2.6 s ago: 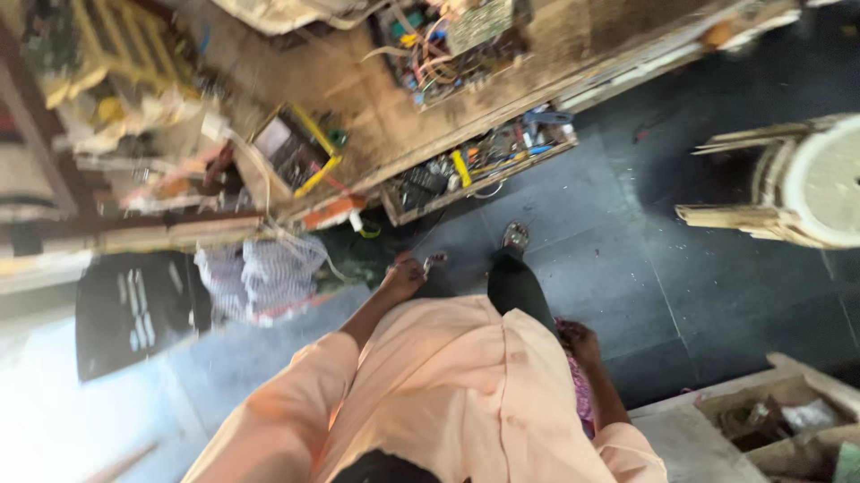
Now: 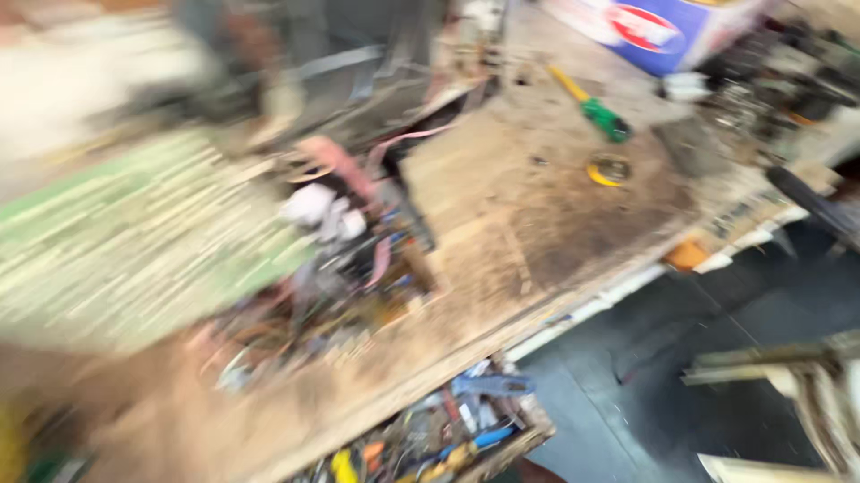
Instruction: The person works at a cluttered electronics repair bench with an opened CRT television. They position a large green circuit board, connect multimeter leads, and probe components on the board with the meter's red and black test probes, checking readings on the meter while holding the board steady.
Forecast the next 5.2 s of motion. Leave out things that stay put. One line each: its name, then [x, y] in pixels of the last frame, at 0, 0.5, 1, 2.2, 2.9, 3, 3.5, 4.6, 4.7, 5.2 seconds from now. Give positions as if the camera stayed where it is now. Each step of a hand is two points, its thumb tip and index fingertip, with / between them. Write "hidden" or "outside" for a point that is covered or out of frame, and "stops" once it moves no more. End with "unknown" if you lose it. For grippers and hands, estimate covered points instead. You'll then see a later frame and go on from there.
clear plastic bag: hidden [304, 228] [304, 228] [304, 228] [339, 217] [341, 208] [542, 206] [518, 145] [514, 142] [528, 147]

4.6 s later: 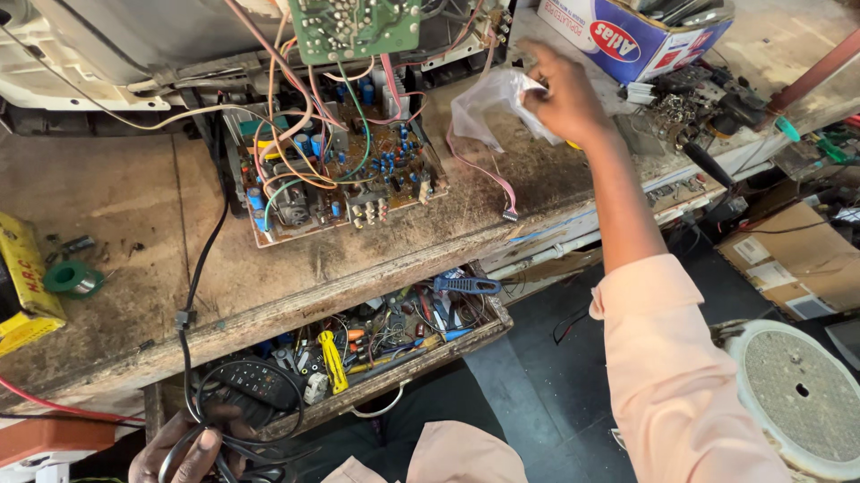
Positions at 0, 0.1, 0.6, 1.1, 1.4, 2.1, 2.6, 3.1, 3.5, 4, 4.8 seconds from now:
large green TV circuit board: [343, 174] [343, 174] [343, 174] [343, 174] [343, 174] [349, 168] [370, 244] [371, 237] stops
black power cord with plug: [215, 436] [216, 434] [227, 432] [181, 448] [98, 444] outside stops
clear plastic bag: [500, 107] [497, 108] [506, 109] [523, 112] stops
pink ribbon cable with connector: [500, 184] [500, 184] [500, 184] [503, 161] [533, 167] stops
left hand: [214, 425]/[224, 411] [216, 425]/[224, 410] [230, 435]/[238, 411] [211, 447]/[185, 418] [211, 392]/[180, 360] [264, 240]/[266, 248] [281, 335]/[286, 345] [289, 334]/[295, 349] [292, 332]/[295, 351] [296, 334]/[301, 347] [279, 332]/[283, 318]
right hand: [527, 98]/[517, 59] [535, 104]/[518, 77] [516, 115]/[532, 90] [513, 168]/[509, 148] [464, 162]/[463, 156] [460, 180]/[458, 165] [495, 262]/[494, 243] [485, 244]/[486, 239] [456, 183]/[447, 158] [416, 170]/[405, 142] [452, 121]/[426, 101]

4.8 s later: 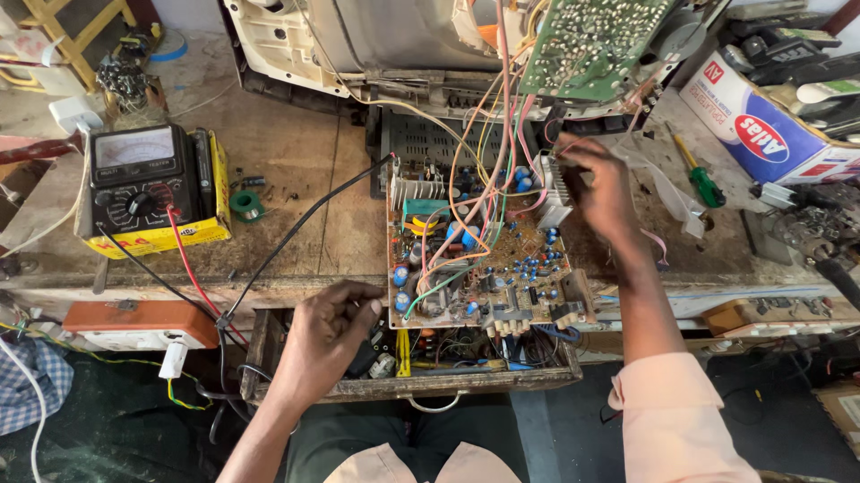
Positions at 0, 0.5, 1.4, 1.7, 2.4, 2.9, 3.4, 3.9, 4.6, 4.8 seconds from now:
large green TV circuit board: [481, 251] [482, 250] [500, 280] [512, 254] [436, 284] [447, 255] [450, 248] stops
left hand: [376, 308]/[381, 298] [378, 279]/[381, 260] [354, 286]/[359, 269] [338, 272]/[331, 262] [348, 206]/[349, 205] [365, 188]/[365, 179] [355, 365]/[347, 351] [375, 366]/[375, 358] [365, 358]/[367, 359] [366, 360]/[369, 360]
right hand: [573, 175]/[556, 151] [560, 223]/[556, 156] [588, 245]/[594, 202] [616, 288]/[618, 251] [511, 320]/[489, 321] [525, 329]/[498, 360] [509, 348]/[489, 364] [497, 362]/[492, 363] [489, 370]/[480, 382] [486, 370]/[479, 383]

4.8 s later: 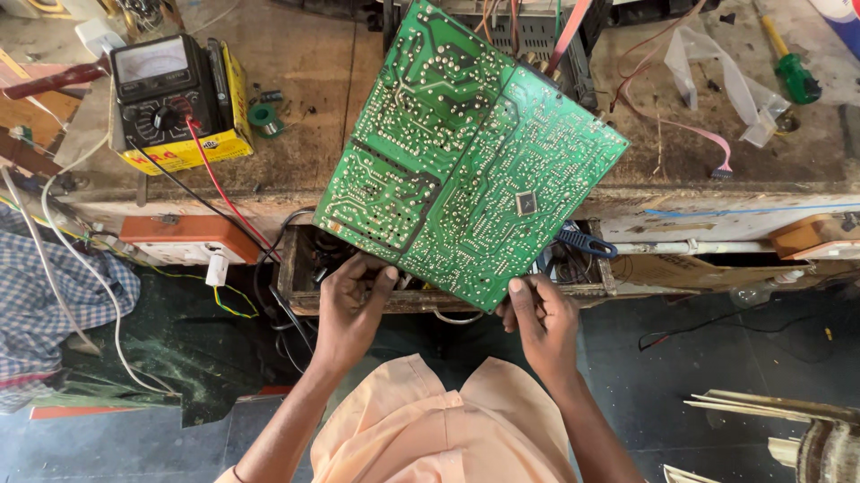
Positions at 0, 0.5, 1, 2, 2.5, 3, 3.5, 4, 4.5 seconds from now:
large green TV circuit board: [470, 161] [461, 159] [453, 164] [449, 163] [448, 164] [443, 169] [438, 172] stops
right hand: [514, 285]/[508, 298] [504, 285]/[502, 290] [506, 285]/[501, 294] [504, 284]/[501, 297] [504, 282]/[501, 295] [502, 285]/[502, 293] [499, 288]/[499, 288] stops

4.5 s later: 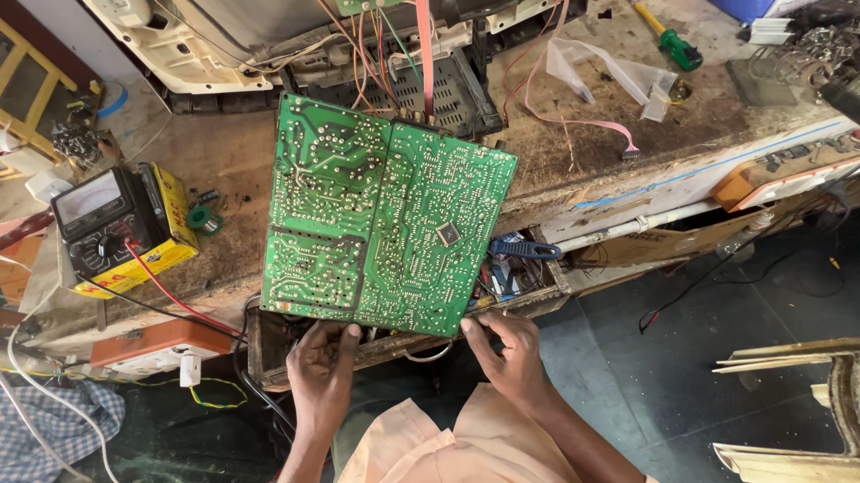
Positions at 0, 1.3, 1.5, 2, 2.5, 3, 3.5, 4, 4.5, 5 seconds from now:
large green TV circuit board: [386, 219] [392, 212] [397, 208] [412, 204] [442, 202] stops
black power cord with plug: [247, 373] [247, 373] [247, 373] [247, 373] [247, 373] [259, 421] [291, 415] [286, 460] [283, 473] outside
left hand: [354, 328]/[356, 333] [357, 330]/[359, 330] [359, 329]/[360, 328] [365, 327]/[366, 324] [271, 347]/[277, 339] [254, 396]/[247, 386] [303, 421]/[290, 409] [292, 469]/outside outside outside
right hand: [465, 322]/[470, 324] [468, 323]/[471, 325] [469, 323]/[472, 326] [476, 321]/[482, 325] [500, 315]/[502, 322] [435, 393]/[433, 393] [415, 423]/[413, 418] [395, 428]/[391, 412] [390, 417]/[375, 379] [562, 339]/[560, 330]

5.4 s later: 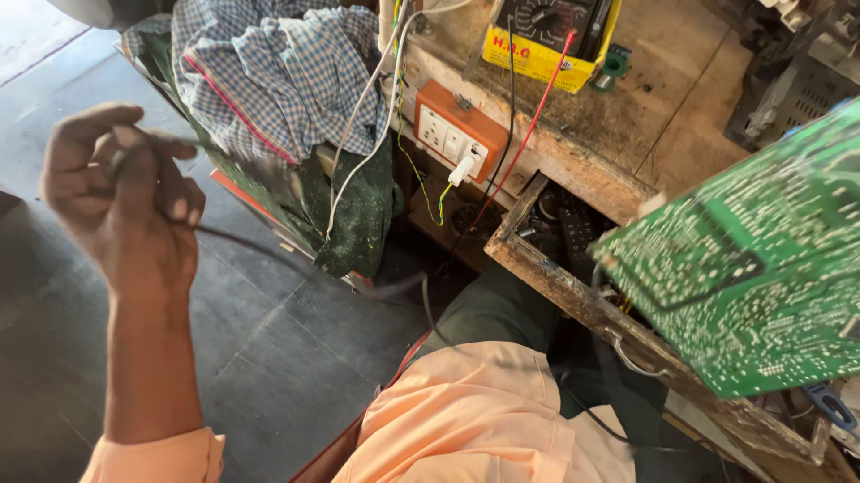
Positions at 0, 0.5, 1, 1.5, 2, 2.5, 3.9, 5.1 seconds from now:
large green TV circuit board: [759, 255] [759, 255] [765, 276] [750, 266] [753, 256] [746, 259] [753, 257] [753, 257]
black power cord with plug: [423, 295] [584, 376] [611, 412] [626, 408] [624, 386] [612, 387] [558, 356] [462, 272]
left hand: [166, 151]/[162, 131] [442, 281]/[458, 269] [563, 283]/[573, 253] [575, 262]/[573, 248] [580, 235]/[586, 222] [569, 239]/[575, 226] [492, 344]/[493, 342] [424, 157]/[411, 137]
right hand: [682, 446]/[685, 448] [736, 448]/[736, 453] [757, 424]/[751, 411] [722, 404]/[716, 400] [695, 390]/[691, 386] [694, 391]/[694, 384] [537, 408]/[540, 400] [591, 404]/[586, 393]

